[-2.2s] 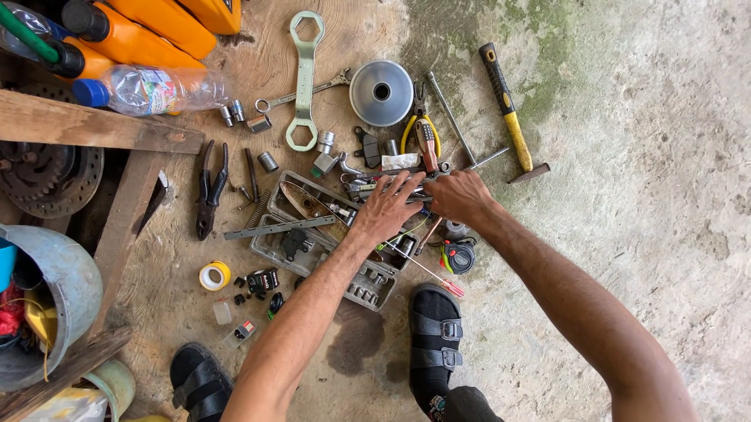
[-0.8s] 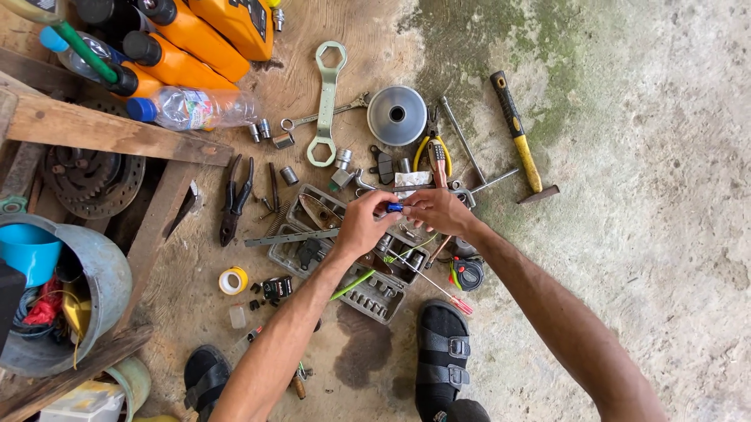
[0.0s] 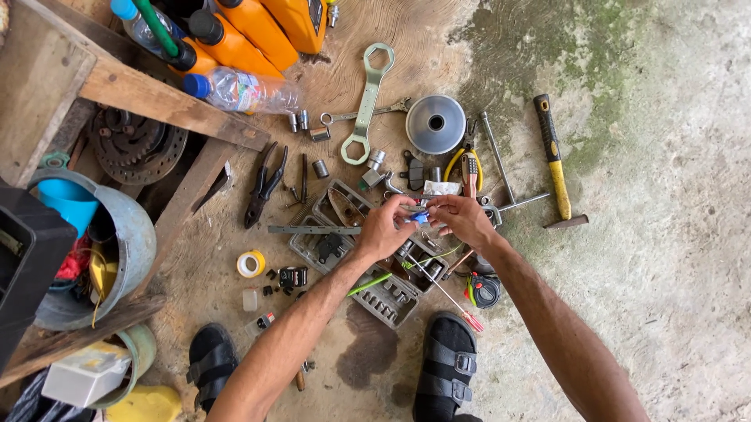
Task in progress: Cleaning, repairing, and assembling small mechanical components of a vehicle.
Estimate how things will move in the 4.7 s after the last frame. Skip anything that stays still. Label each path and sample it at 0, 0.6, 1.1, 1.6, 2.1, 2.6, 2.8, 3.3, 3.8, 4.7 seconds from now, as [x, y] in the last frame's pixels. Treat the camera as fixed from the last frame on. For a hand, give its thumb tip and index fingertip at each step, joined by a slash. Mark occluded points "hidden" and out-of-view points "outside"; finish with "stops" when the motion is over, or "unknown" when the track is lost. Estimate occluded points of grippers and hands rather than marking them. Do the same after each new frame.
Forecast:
blue-handled screwdriver: [417, 217] [429, 216] [434, 208] [437, 212] [446, 221] stops
flat steel ruler strip: [313, 230] [313, 230] [313, 230] [313, 230] [313, 230] [313, 230] [313, 230] [313, 230] [313, 230] [327, 242]
tapered rusty metal plate: [346, 210] [346, 210] [346, 210] [346, 210] [346, 210] [346, 210] [346, 210] [346, 210] [346, 210] [361, 229]
thin dark metal file: [427, 199] [425, 199] [424, 196] [421, 198] [425, 198] [415, 194] [415, 194] [415, 194] [419, 189] [444, 188]
left hand: [417, 225]/[413, 206] [411, 228]/[411, 219] [397, 205]/[396, 190] [389, 202]/[391, 193] [379, 186]/[387, 181] [371, 187]/[388, 176] [370, 188]/[385, 180] [371, 195]/[383, 180] [371, 196]/[378, 184] [333, 255]/[326, 225]
right hand: [432, 211]/[429, 207] [446, 200]/[445, 199] [446, 195]/[450, 197] [446, 198]/[452, 198] [450, 196]/[458, 197] [425, 211]/[426, 192] [430, 216]/[437, 196] [439, 204]/[443, 194] [442, 194]/[447, 183] [370, 241]/[365, 218]

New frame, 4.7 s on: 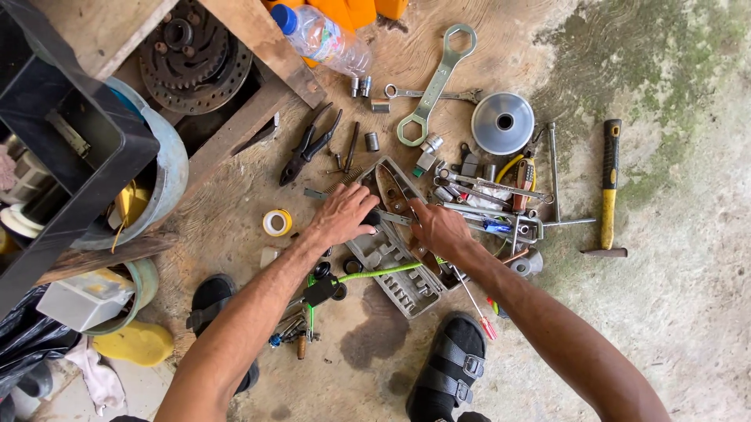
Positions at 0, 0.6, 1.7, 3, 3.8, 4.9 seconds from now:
flat steel ruler strip: [387, 216] [382, 216] [387, 172] [401, 155] [404, 166] [404, 166]
tapered rusty metal plate: [405, 213] [401, 204] [467, 169] stops
spark plug: [424, 213] [424, 213] [424, 213] [423, 212] [429, 209] [294, 282]
small black brake pad: [371, 218] [372, 216] [397, 166] [407, 169] [403, 168] hidden
left hand: [372, 233]/[373, 201] [372, 232]/[375, 211] [403, 160]/[393, 143] [411, 149]/[405, 135] [397, 177]/[394, 164] [329, 306]/[339, 257]
right hand: [415, 226]/[414, 204] [423, 215]/[418, 207] [495, 177]/[483, 165] [418, 224]/[432, 210] [433, 208]/[436, 212] [354, 319]/[363, 278]

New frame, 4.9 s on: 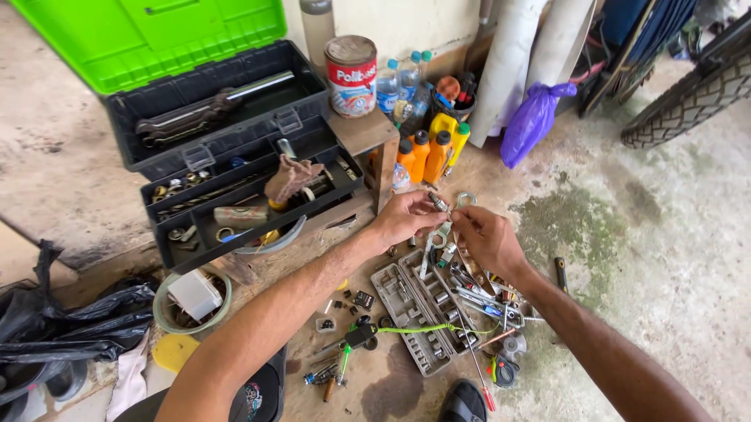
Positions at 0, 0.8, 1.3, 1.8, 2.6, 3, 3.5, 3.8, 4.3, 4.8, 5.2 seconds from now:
spark plug: [439, 203] [272, 135] [248, 150] [247, 140] [393, 179] [470, 202] [501, 210] [509, 214] [518, 219] [507, 193] [509, 203]
dirty brown rag: [291, 181] [291, 181] [280, 186] [289, 146] [419, 175] [488, 205] [527, 210] [529, 216] [531, 219] [521, 195] [528, 202]
left hand: [444, 218]/[444, 212] [279, 143]/[278, 140] [253, 157]/[255, 153] [253, 150]/[252, 145] [391, 192]/[388, 175] [469, 213]/[452, 200] [494, 199]/[478, 219] [502, 201]/[483, 224] [518, 222]/[500, 223] [501, 203]/[501, 213] [504, 201]/[504, 224]
right hand: [455, 218]/[452, 219] [316, 200]/[309, 176] [293, 195]/[268, 175] [283, 154]/[277, 132] [402, 179]/[412, 159] [488, 191]/[479, 190] [523, 206]/[519, 201] [532, 209]/[520, 209] [535, 201]/[519, 216] [537, 194]/[516, 182] [533, 198]/[516, 202]

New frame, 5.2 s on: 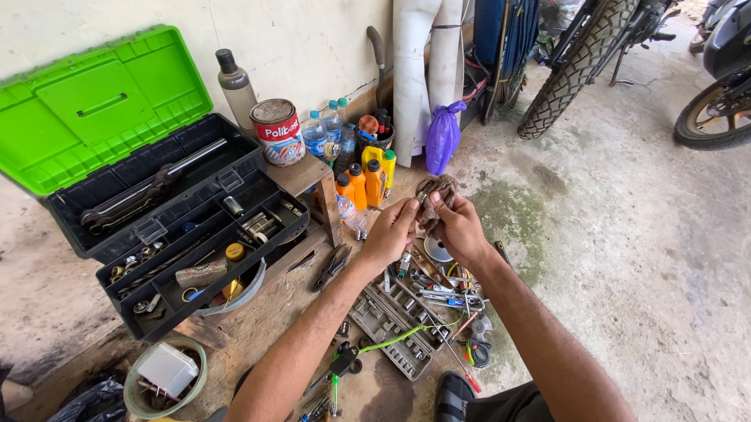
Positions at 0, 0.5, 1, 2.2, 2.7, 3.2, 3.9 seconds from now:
spark plug: [419, 202] [411, 213] [409, 207] [426, 212] [420, 203] [390, 204] [343, 232]
dirty brown rag: [435, 198] [429, 207] [428, 200] [443, 205] [437, 205] [399, 200] [360, 224]
left hand: [414, 201]/[421, 220] [405, 203]/[396, 230] [400, 195]/[401, 224] [429, 218]/[415, 225] [417, 210]/[412, 200] [400, 216]/[387, 218] [347, 240]/[327, 225]
right hand: [435, 194]/[424, 200] [428, 205]/[405, 198] [423, 197]/[413, 194] [433, 196]/[437, 208] [450, 180]/[433, 190] [402, 197]/[388, 194] [350, 225]/[341, 221]

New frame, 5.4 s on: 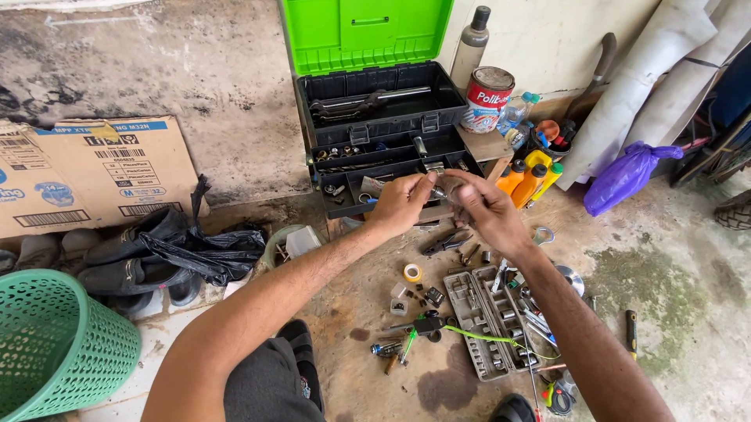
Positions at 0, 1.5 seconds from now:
left hand: [432, 177]/[427, 202] [416, 196]/[414, 198]
right hand: [460, 191]/[447, 175] [437, 183]/[430, 182]

